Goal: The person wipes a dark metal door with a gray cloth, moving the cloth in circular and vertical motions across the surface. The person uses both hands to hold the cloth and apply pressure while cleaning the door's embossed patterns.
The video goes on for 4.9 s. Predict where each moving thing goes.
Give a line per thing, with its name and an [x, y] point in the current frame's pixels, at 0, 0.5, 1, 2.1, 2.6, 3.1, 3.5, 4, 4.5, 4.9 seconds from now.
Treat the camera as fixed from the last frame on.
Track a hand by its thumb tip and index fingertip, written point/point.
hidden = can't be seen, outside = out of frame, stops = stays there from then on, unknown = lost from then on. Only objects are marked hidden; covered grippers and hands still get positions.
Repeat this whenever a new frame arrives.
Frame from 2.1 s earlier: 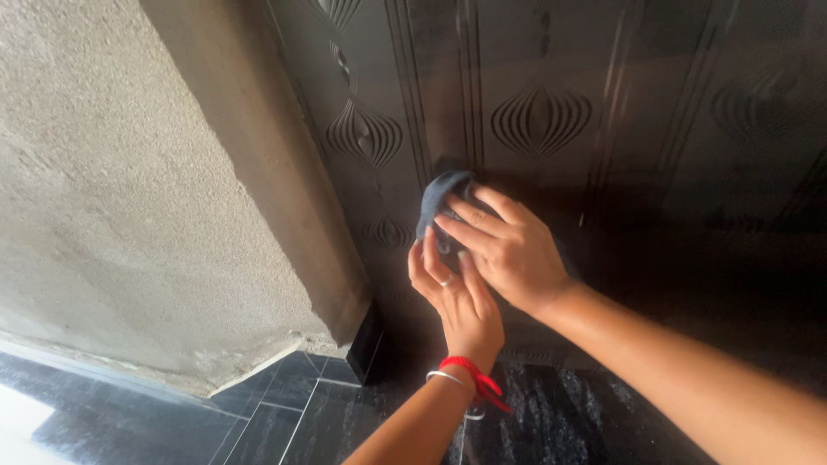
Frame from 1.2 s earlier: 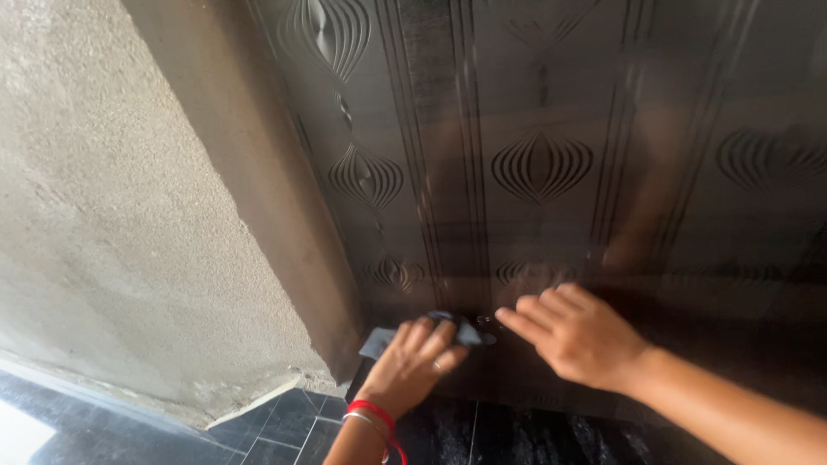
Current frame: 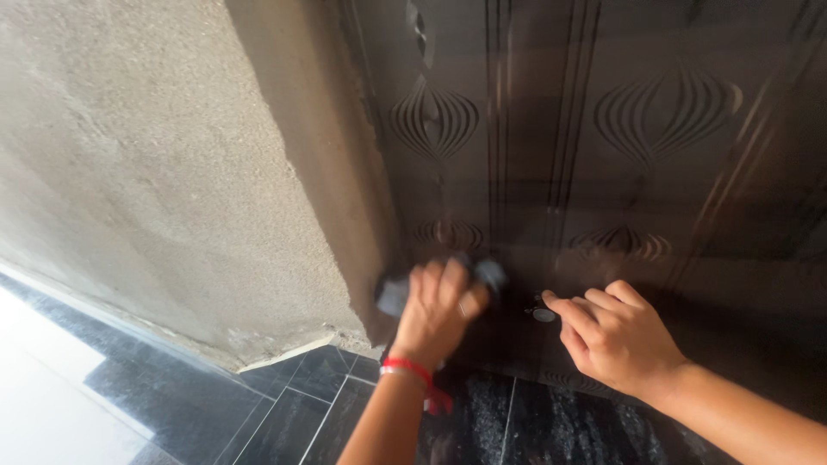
gray cloth: [437, 284] [423, 276] [445, 358] [453, 349] [536, 452] [632, 375] [575, 399] [619, 444] [542, 383] [546, 377]
left hand: [458, 302]/[480, 282] [451, 290]/[483, 268] [522, 379]/[544, 373] [526, 391]/[556, 378] [540, 346]/[546, 336] [526, 337]/[520, 340] [499, 315]/[509, 326] [491, 310]/[516, 308] [496, 315]/[507, 305] [492, 304]/[505, 298]
right hand: [563, 319]/[547, 296] [568, 326]/[541, 298] [561, 326]/[539, 297] [579, 333]/[542, 295] [565, 395]/[563, 319] [647, 374]/[607, 305] [561, 338]/[530, 305] [655, 372]/[604, 343] [573, 327]/[546, 299] [579, 321]/[565, 298]

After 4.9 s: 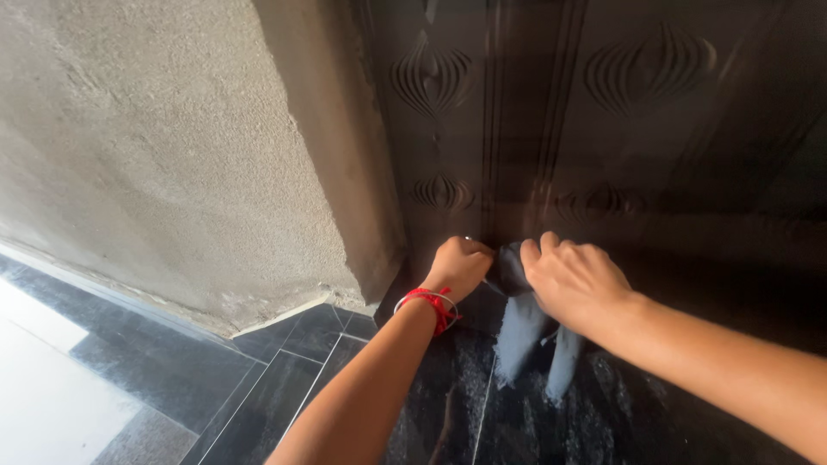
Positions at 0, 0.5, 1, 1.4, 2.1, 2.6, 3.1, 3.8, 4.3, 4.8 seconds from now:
gray cloth: [530, 316] [554, 335] [538, 322] [593, 371] [543, 304] [531, 309] [550, 310] [553, 279] [593, 324] [655, 166]
left hand: [484, 259]/[494, 254] [478, 259]/[494, 249] [490, 266]/[503, 265] [494, 276]/[499, 282] [472, 238]/[472, 259] [473, 238]/[474, 262] [467, 224]/[472, 246] [490, 218]/[486, 211] [512, 218]/[516, 165] [518, 221]/[522, 159]
right hand: [558, 268]/[547, 250] [575, 299]/[570, 274] [574, 283]/[539, 252] [611, 345]/[567, 308] [524, 276]/[512, 267] [525, 275]/[519, 266] [527, 276]/[521, 267] [578, 241]/[533, 227] [582, 313]/[566, 246] [694, 115]/[636, 107]

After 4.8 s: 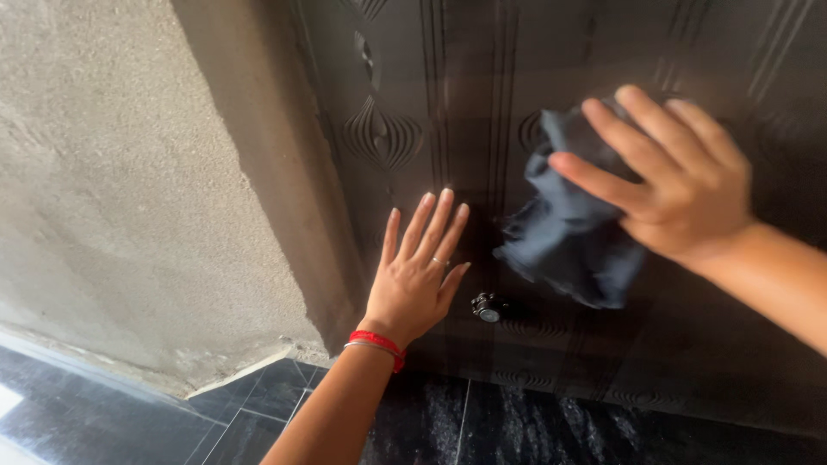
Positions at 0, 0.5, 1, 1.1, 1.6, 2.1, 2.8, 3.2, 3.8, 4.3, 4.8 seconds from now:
gray cloth: [581, 213] [576, 292] [748, 86] [774, 10] [646, 167] [588, 135] outside [641, 153] outside [604, 100] outside
left hand: [467, 267]/[464, 207] [469, 235]/[472, 115] [451, 241]/[473, 97] [452, 238]/[474, 98] [453, 211]/[477, 59] [459, 211]/[478, 42] [455, 207]/[474, 37] [453, 208]/[470, 47] [458, 213]/[476, 58] [576, 244]/[465, 58] [568, 150]/[566, 180]
right hand: [611, 165]/[555, 160] [571, 311]/[539, 253] [816, 91]/[759, 36] [791, 50]/outside [683, 166]/[632, 144] [607, 168]/[598, 155] outside [686, 194]/[675, 163] outside [649, 127]/[621, 81] outside

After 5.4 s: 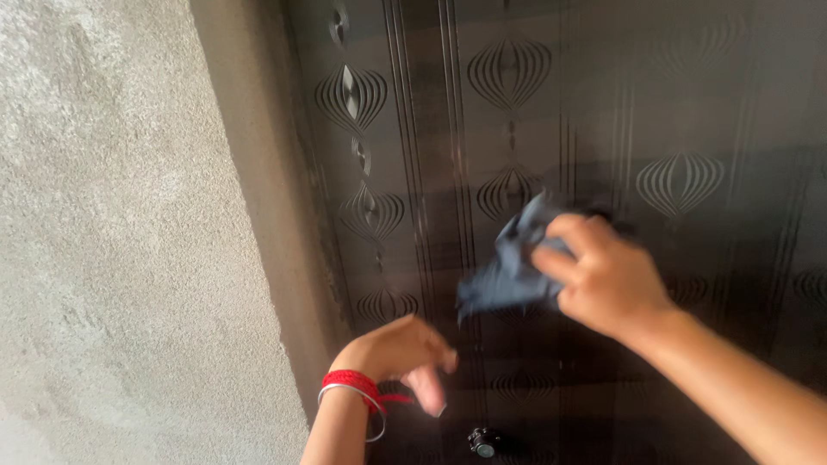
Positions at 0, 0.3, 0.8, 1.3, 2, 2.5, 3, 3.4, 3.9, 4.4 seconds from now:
gray cloth: [523, 261] [535, 245] [612, 178] [506, 254] [530, 244] [550, 261] [508, 379] [571, 278] [492, 349] [496, 261]
left hand: [450, 364]/[449, 364] [517, 320]/[492, 274] [515, 332]/[518, 367] [511, 363]/[512, 372] [442, 348]/[449, 336] [428, 310]/[429, 303] [417, 297]/[419, 286] [415, 297]/[415, 280] [415, 293]/[417, 282] [425, 290]/[418, 274]
right hand: [567, 282]/[534, 260] [576, 263]/[541, 230] [645, 206]/[625, 172] [549, 280]/[521, 250] [567, 276]/[547, 255] [585, 282]/[559, 265] [526, 391]/[513, 389] [596, 304]/[573, 281] [506, 353]/[465, 336] [532, 278]/[496, 240]

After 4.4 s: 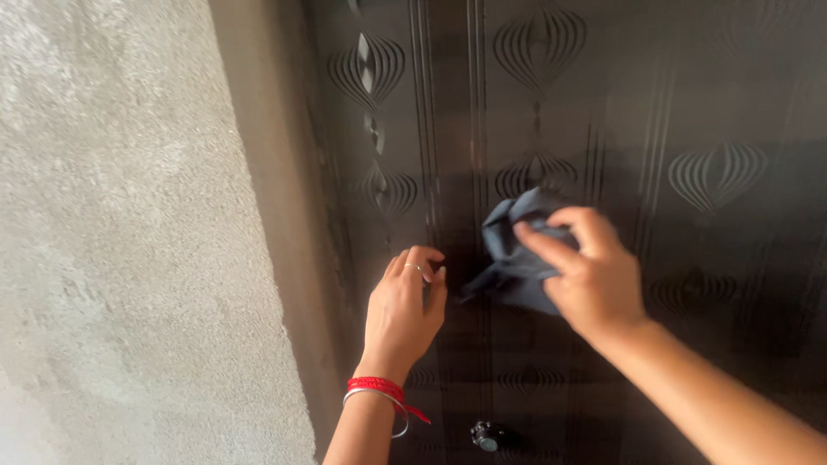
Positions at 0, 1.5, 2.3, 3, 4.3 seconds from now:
gray cloth: [519, 248] [454, 308] [415, 278] [399, 300] hidden
left hand: [443, 275]/[436, 258] [499, 292]/[524, 248] [453, 260]/[468, 213] [434, 286]/[429, 236] [419, 293]/[417, 221]
right hand: [556, 267]/[522, 226] [630, 243]/[606, 176] [610, 252]/[587, 187] [611, 246]/[589, 185] [615, 263]/[588, 206]

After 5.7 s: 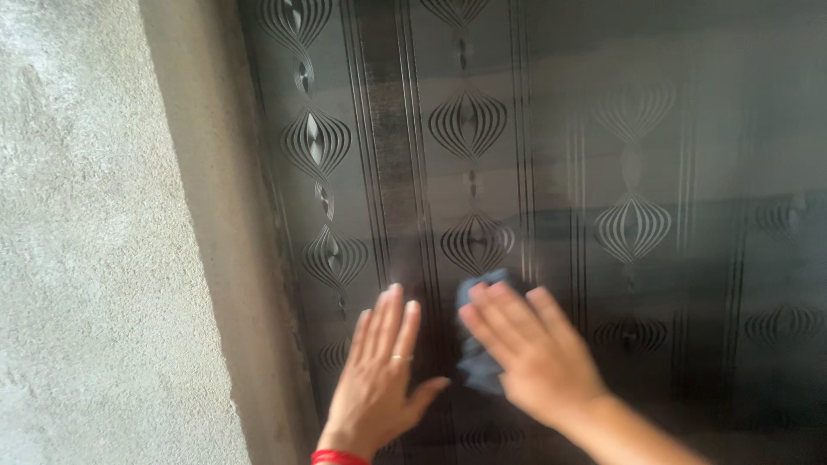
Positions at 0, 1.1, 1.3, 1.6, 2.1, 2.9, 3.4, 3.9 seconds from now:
gray cloth: [486, 331] [470, 367] [604, 294] [685, 241] [436, 402] [528, 249] [460, 391] [414, 354]
left hand: [443, 380]/[404, 301] [408, 336]/[366, 286] [402, 330]/[359, 282] [399, 323]/[357, 276] [400, 322]/[353, 276] [401, 339]/[355, 290] [392, 358]/[355, 303] [360, 359]/[338, 313]
right hand: [511, 355]/[474, 305] [495, 390]/[463, 354] [622, 308]/[602, 272] [668, 279]/[699, 215] [449, 444]/[427, 396] [518, 309]/[531, 270] [497, 414]/[462, 403] [458, 397]/[409, 377]

